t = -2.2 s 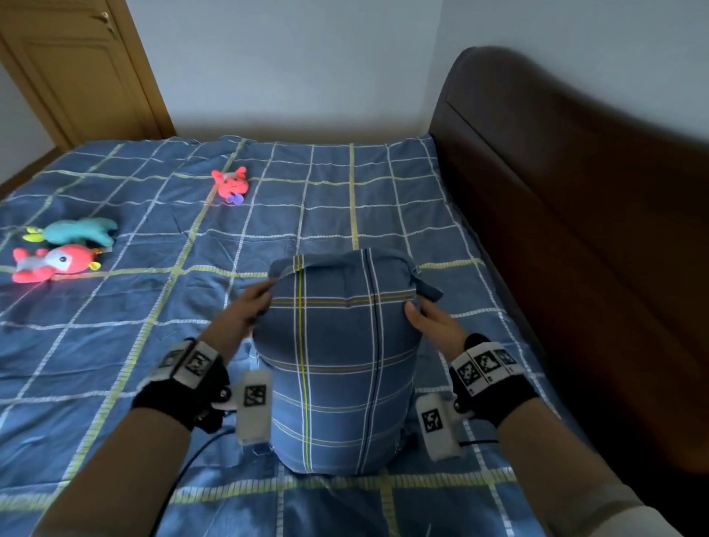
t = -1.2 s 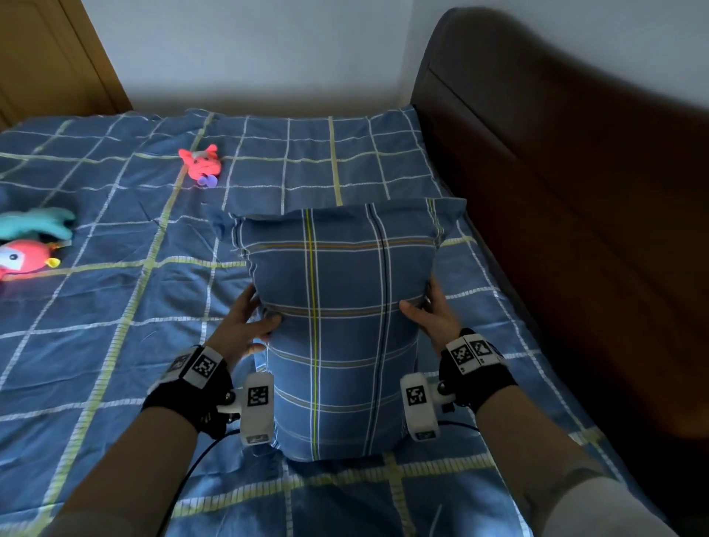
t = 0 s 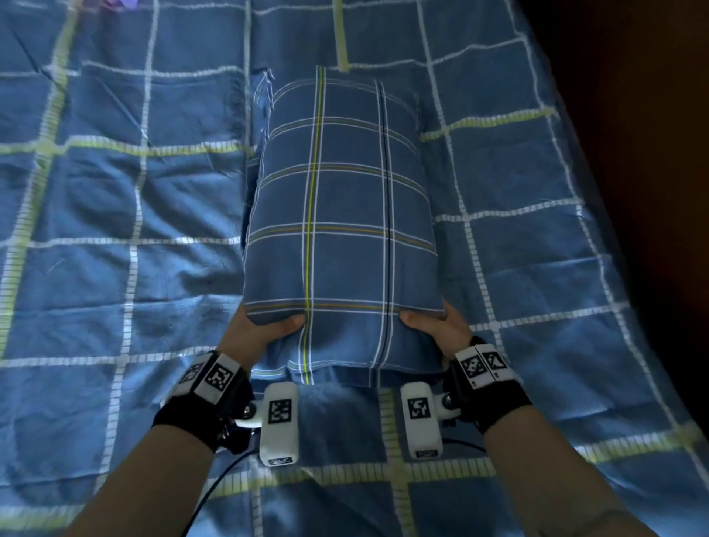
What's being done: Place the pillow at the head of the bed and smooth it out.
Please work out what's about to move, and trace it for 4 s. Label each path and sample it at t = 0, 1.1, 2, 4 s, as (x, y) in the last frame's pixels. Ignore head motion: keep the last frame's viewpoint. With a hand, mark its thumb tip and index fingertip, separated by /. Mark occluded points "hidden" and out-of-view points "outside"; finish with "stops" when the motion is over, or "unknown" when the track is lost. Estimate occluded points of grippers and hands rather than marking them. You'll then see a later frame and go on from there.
blue plaid pillow: (341, 221) (547, 81) stops
left hand: (313, 331)/(297, 302) (544, 169)/(492, 165) unknown
right hand: (401, 316)/(406, 291) (661, 173)/(649, 152) unknown

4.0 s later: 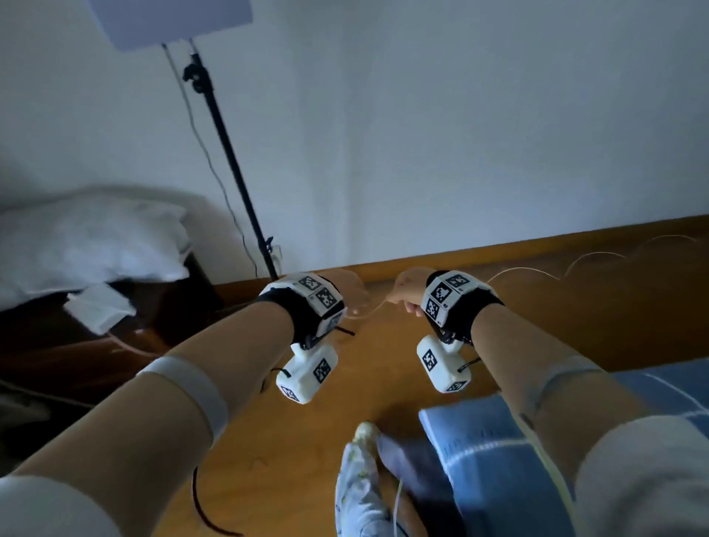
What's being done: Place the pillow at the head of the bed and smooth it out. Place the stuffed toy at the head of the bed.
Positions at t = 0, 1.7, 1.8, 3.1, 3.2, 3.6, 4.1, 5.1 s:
left hand: (362, 292)/(356, 300) outside outside outside outside outside outside outside
right hand: (388, 296)/(398, 307) outside outside outside outside outside outside outside

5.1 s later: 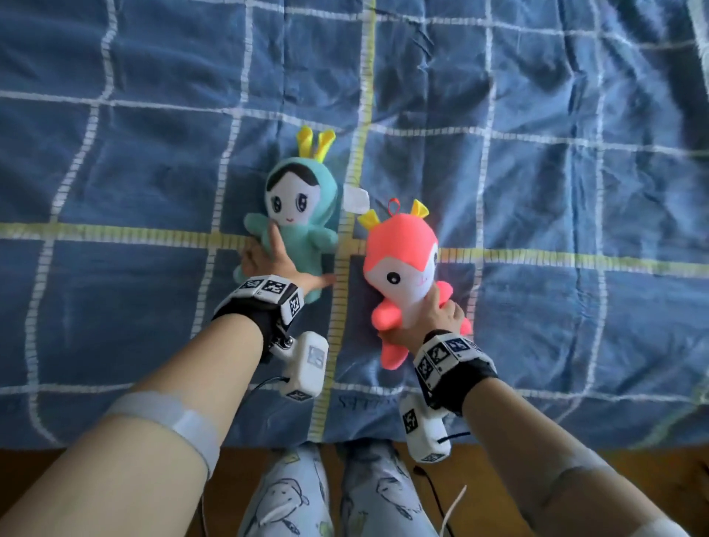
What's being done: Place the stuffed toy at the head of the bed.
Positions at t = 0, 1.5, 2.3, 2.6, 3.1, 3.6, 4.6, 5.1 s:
teal plush doll with yellow ears: (295, 221) outside hidden hidden outside outside outside outside
pink and white plush deer: (408, 282) outside hidden hidden outside outside outside outside
left hand: (335, 280)/(270, 221) outside unknown
right hand: (384, 332)/(427, 291) outside unknown

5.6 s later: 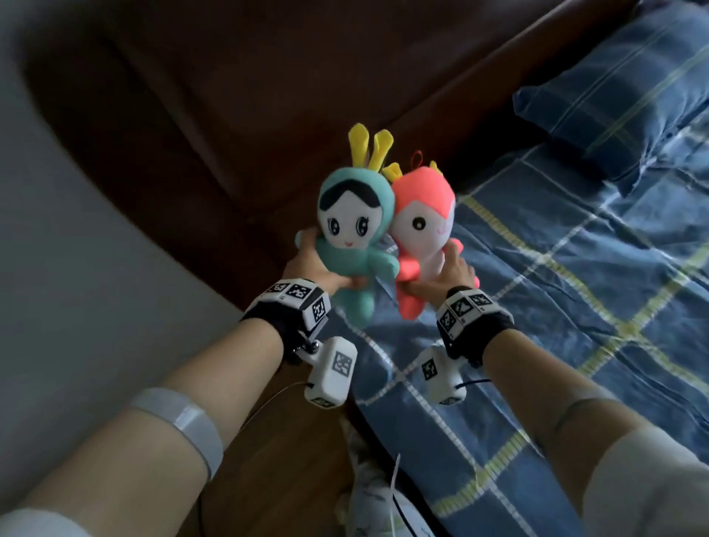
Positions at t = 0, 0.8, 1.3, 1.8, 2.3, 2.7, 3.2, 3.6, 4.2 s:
teal plush doll with yellow ears: (354, 235) (405, 271) (423, 209) (411, 205) (422, 198) (425, 198) (421, 207) (419, 216) (419, 216)
pink and white plush deer: (424, 235) (450, 288) (469, 228) (461, 182) (454, 187) (451, 174) stops
left hand: (372, 277)/(331, 231) (391, 296)/(377, 282) (405, 238)/(398, 224) (398, 238)/(396, 225) (408, 231)/(403, 216) (407, 230)/(405, 215) (408, 241)/(400, 234) (414, 297)/(409, 301) (535, 457)/(506, 458)
right hand: (403, 282)/(439, 247) (442, 309)/(466, 279) (459, 241)/(478, 223) (451, 205)/(478, 179) (451, 210)/(473, 179) (455, 240)/(459, 235) (448, 243)/(456, 238) (451, 290)/(451, 293) (614, 536)/outside

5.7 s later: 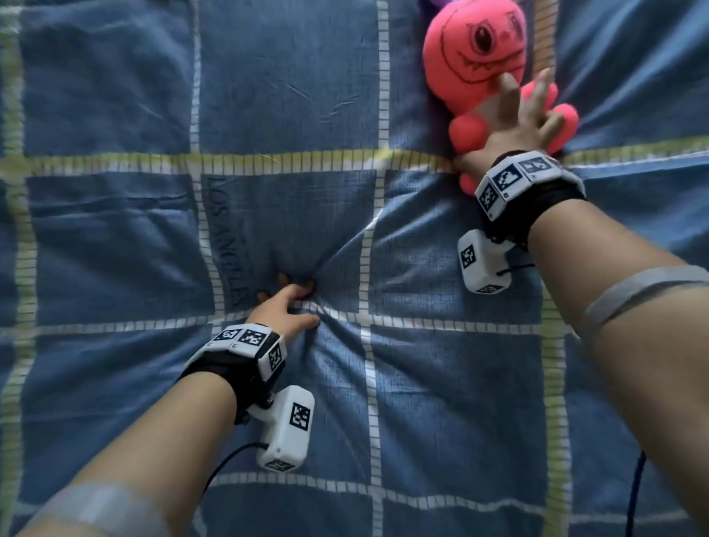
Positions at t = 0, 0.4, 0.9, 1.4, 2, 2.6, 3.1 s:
pink plush monster with purple ears: (493, 77) (473, 123) (422, 196) (141, 463) hidden outside outside
left hand: (322, 319)/(310, 290) (317, 334)/(311, 289) (294, 363)/(301, 314) (211, 443)/(202, 356) outside outside outside
right hand: (463, 162)/(500, 79) (478, 169)/(518, 73) (437, 217)/(447, 161) (314, 339)/(312, 316) outside outside outside

